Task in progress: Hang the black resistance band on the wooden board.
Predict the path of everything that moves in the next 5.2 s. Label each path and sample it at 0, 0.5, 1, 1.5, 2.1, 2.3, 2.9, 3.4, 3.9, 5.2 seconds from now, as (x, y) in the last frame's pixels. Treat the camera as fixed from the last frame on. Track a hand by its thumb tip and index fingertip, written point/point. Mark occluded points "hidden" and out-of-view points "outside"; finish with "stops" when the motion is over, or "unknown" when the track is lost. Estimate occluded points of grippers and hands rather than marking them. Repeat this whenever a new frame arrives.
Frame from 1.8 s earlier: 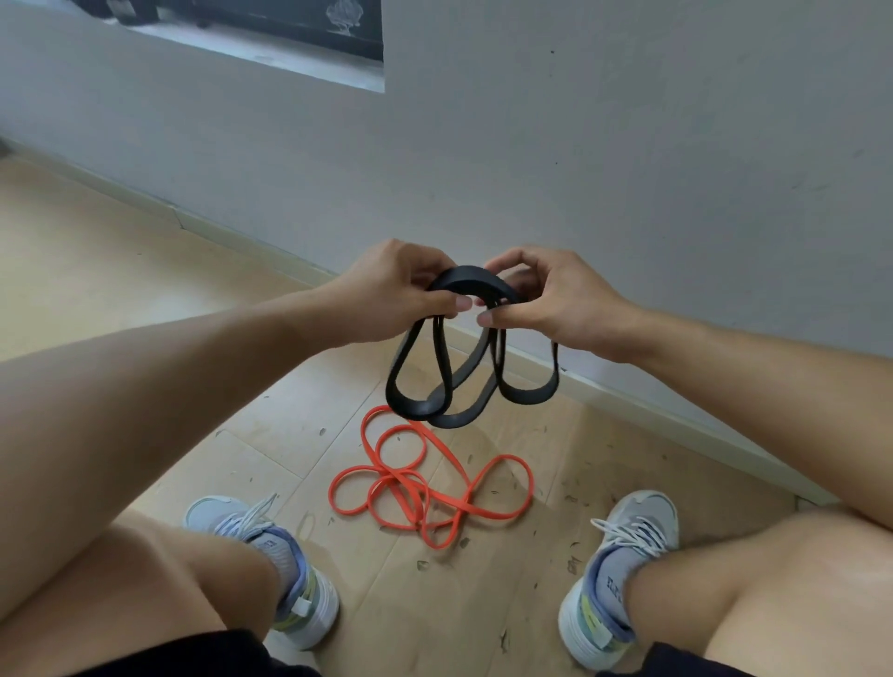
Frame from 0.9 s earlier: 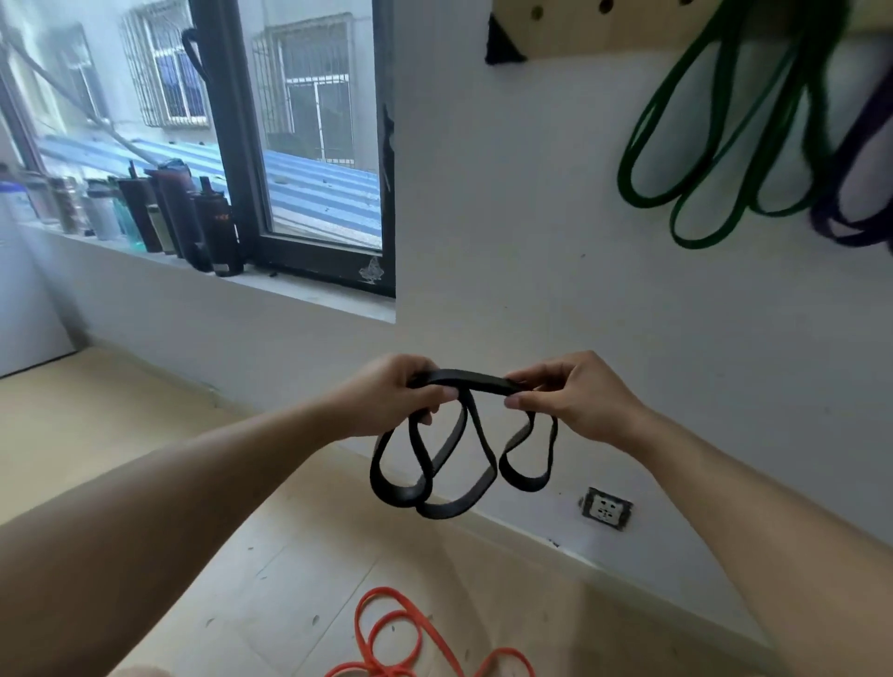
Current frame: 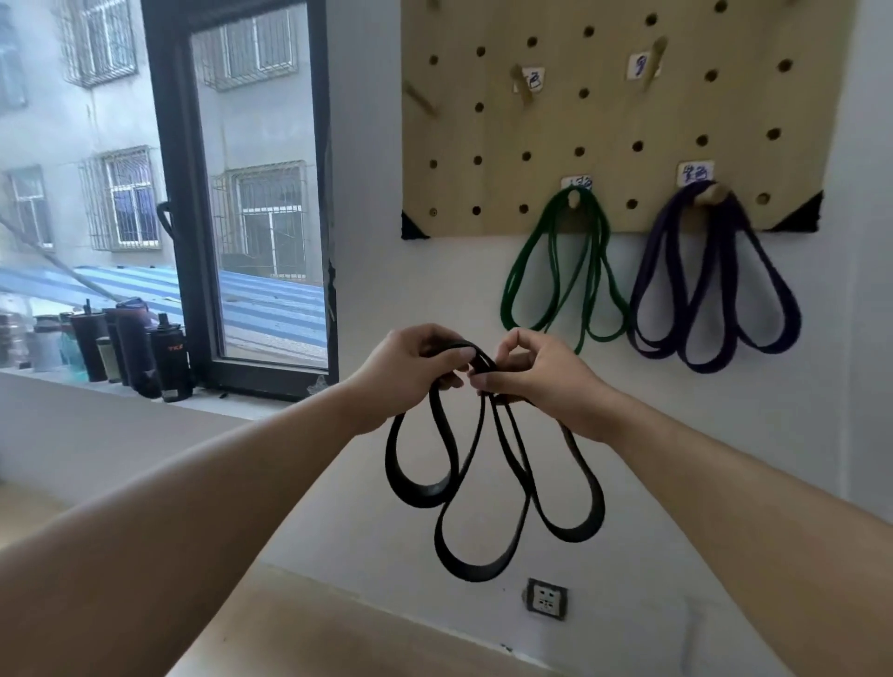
black resistance band: (488, 440) (516, 430) (507, 439) (526, 411) (525, 251) (546, 235) (675, 108) (665, 133) (650, 143) (647, 148)
left hand: (468, 355)/(466, 353) (500, 342)/(489, 332) (501, 351)/(491, 343) (517, 299)/(516, 309) (518, 170)/(515, 171) (521, 143)/(520, 137) (631, 24)/(624, 13) (624, 79)/(633, 62) (630, 112)/(627, 84) (613, 132)/(597, 90)
right hand: (475, 385)/(496, 367) (529, 387)/(544, 362) (541, 431)/(558, 403) (535, 334)/(554, 315) (533, 194)/(546, 177) (537, 180)/(557, 159) (669, 8)/outside (646, 51)/(656, 42) (660, 90)/(667, 80) (667, 90)/(691, 55)

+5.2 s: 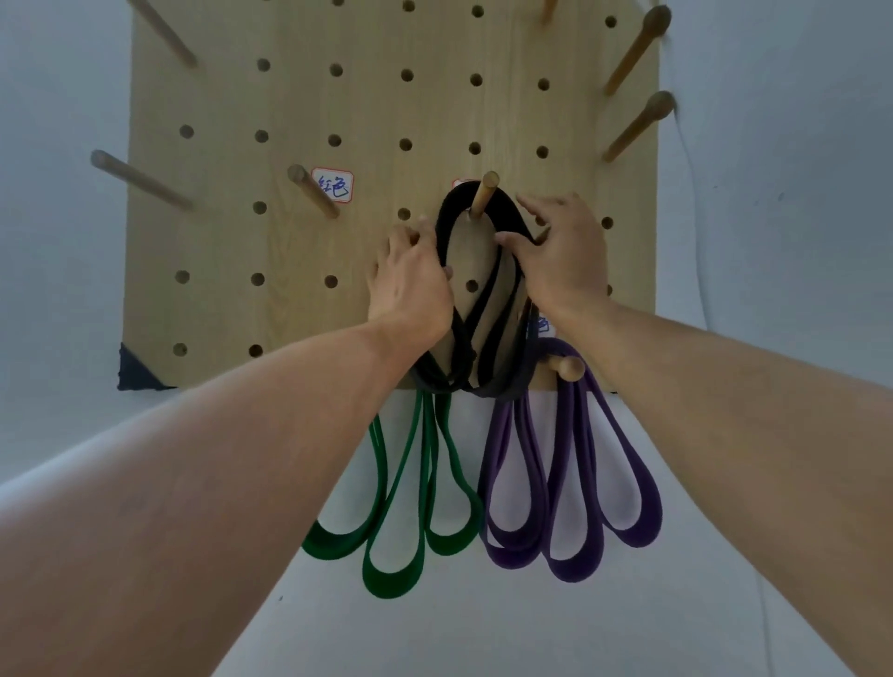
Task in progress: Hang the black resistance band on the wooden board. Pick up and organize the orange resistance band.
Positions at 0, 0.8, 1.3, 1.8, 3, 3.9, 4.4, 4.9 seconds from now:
black resistance band: (486, 293) (482, 294) (480, 270) hidden hidden hidden hidden hidden
left hand: (443, 267)/(421, 213) (459, 283)/(446, 223) (386, 438)/(349, 353) outside unknown
right hand: (502, 229)/(522, 194) (494, 242)/(507, 212) (422, 354)/(436, 305) outside unknown

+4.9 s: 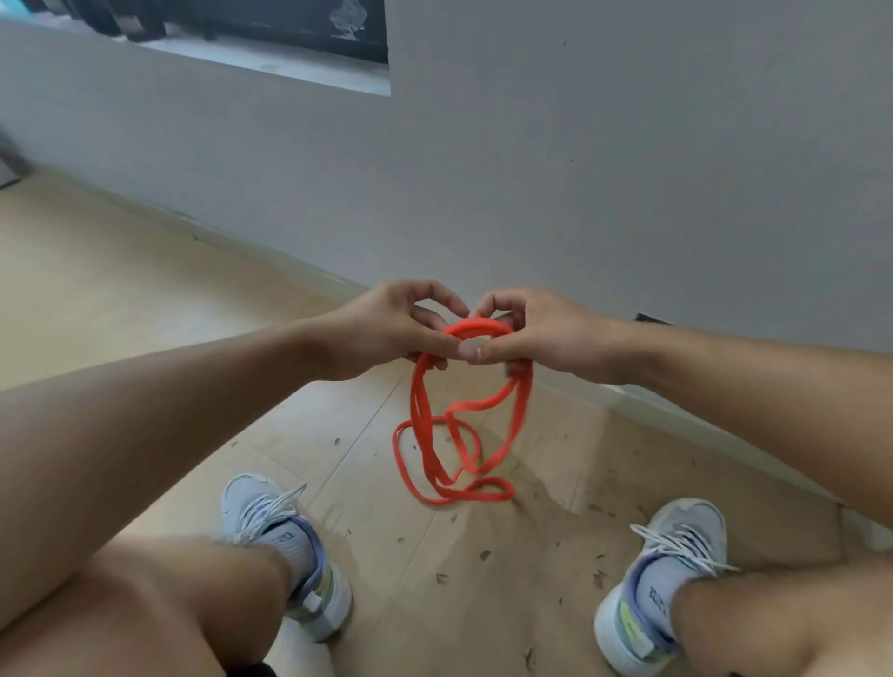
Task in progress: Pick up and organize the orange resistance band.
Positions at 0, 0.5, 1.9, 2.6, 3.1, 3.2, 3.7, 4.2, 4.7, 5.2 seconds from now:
orange resistance band: (463, 412) (451, 374) (474, 318) (472, 402) (479, 381) (478, 366) (514, 398) (491, 392) (494, 383) (506, 403)
left hand: (467, 358)/(463, 321) (467, 363)/(459, 359) (468, 285)/(469, 267) (484, 334)/(489, 307) (480, 342)/(484, 326) (480, 332)/(482, 325) (510, 280)/(497, 258) (486, 307)/(477, 289) (489, 284)/(486, 281) (508, 273)/(508, 272)
right hand: (462, 355)/(467, 341) (528, 272)/(536, 278) (561, 273)/(562, 284) (505, 357)/(497, 328) (504, 279)/(501, 265) (516, 256)/(516, 243) (495, 336)/(493, 320) (510, 306)/(515, 293) (511, 314)/(504, 299) (494, 353)/(487, 336)

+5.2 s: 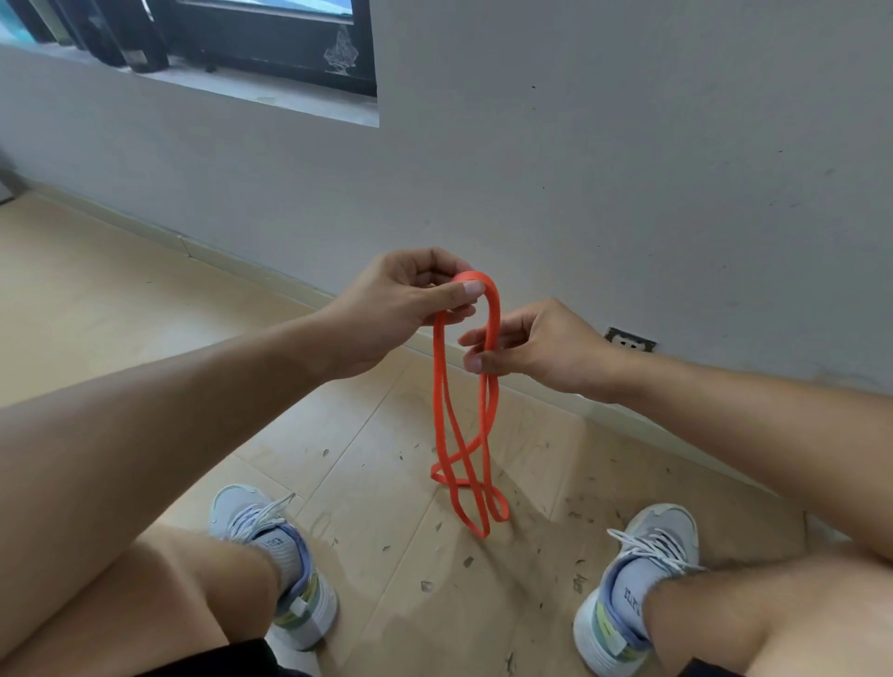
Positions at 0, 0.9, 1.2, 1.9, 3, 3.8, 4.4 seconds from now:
orange resistance band: (467, 398) (475, 383) (480, 395) (479, 392) (470, 388) (450, 390) (445, 402)
left hand: (476, 289)/(479, 288) (483, 259)/(467, 242) (466, 331)/(450, 330) (466, 310)/(447, 312) (475, 390)/(467, 332) (449, 378)/(441, 367) (468, 371)/(447, 358)
right hand: (468, 361)/(462, 346) (458, 353)/(455, 353) (464, 369)/(464, 370) (470, 374)/(471, 370) (462, 367)/(456, 356) (459, 387)/(460, 383) (455, 400)/(453, 394)

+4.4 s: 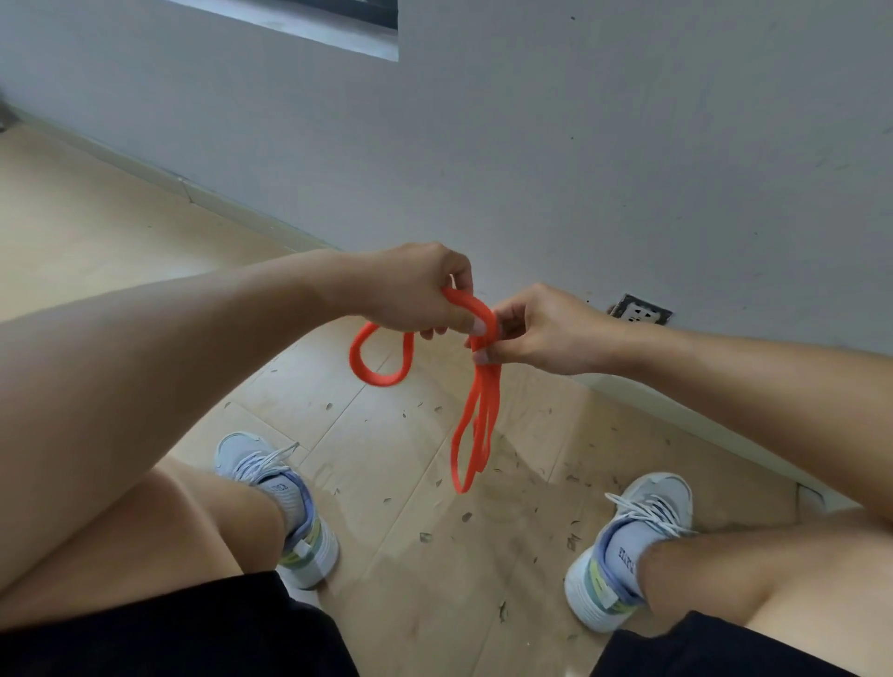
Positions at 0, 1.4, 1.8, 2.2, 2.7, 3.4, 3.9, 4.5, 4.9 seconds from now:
orange resistance band: (460, 356) (450, 348) (456, 346) (463, 333) (456, 365) (465, 347) (460, 350) (457, 362) (452, 368)
left hand: (487, 324)/(465, 310) (472, 309)/(453, 301) (482, 297)/(473, 293) (472, 323)/(452, 310) (481, 321)/(455, 327) (474, 336)/(464, 331) (470, 314)/(460, 310) (472, 330)/(452, 327) (462, 324)/(449, 317)
right hand: (470, 354)/(467, 349) (472, 346)/(478, 335) (467, 348)/(469, 340) (477, 341)/(479, 325) (472, 359)/(477, 345) (470, 340)/(474, 318) (471, 343)/(473, 315) (469, 358)/(476, 331) (477, 355)/(471, 330)

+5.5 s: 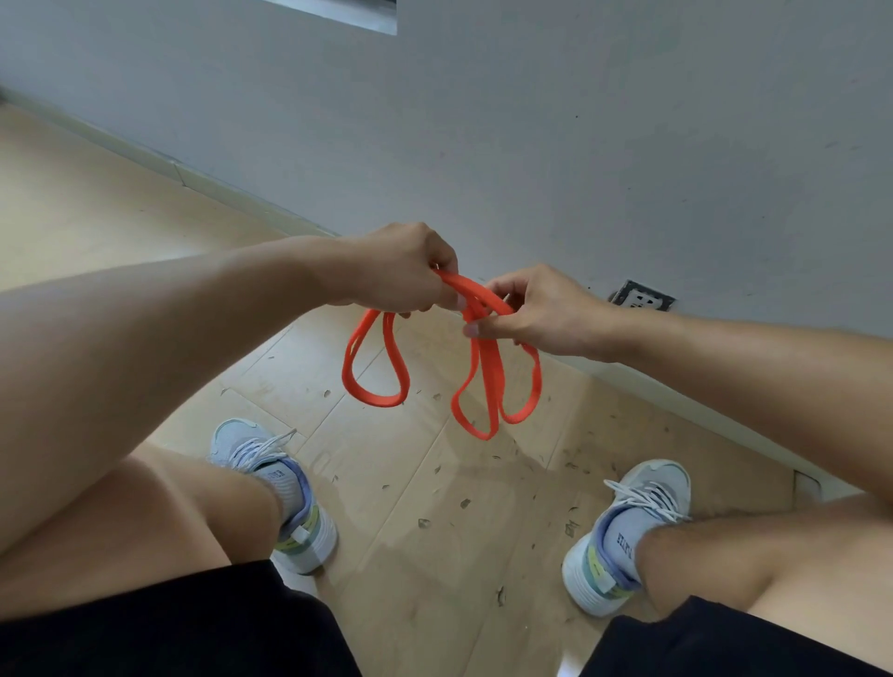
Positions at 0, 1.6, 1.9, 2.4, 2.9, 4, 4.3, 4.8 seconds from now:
orange resistance band: (463, 349) (440, 352) (453, 339) (439, 316) (401, 308) (449, 325) (443, 349) (460, 332)
left hand: (471, 295)/(453, 301) (485, 302)/(450, 315) (465, 269)/(451, 294) (433, 241)/(428, 268) (387, 246)/(381, 267) (430, 264)/(421, 290) (492, 281)/(476, 310) (482, 279)/(463, 308)
right hand: (460, 326)/(466, 321) (463, 346)/(470, 334) (506, 353)/(505, 347) (522, 308)/(525, 327) (548, 340)/(543, 349) (555, 378)/(545, 357) (483, 358)/(470, 325) (486, 329)/(482, 324)

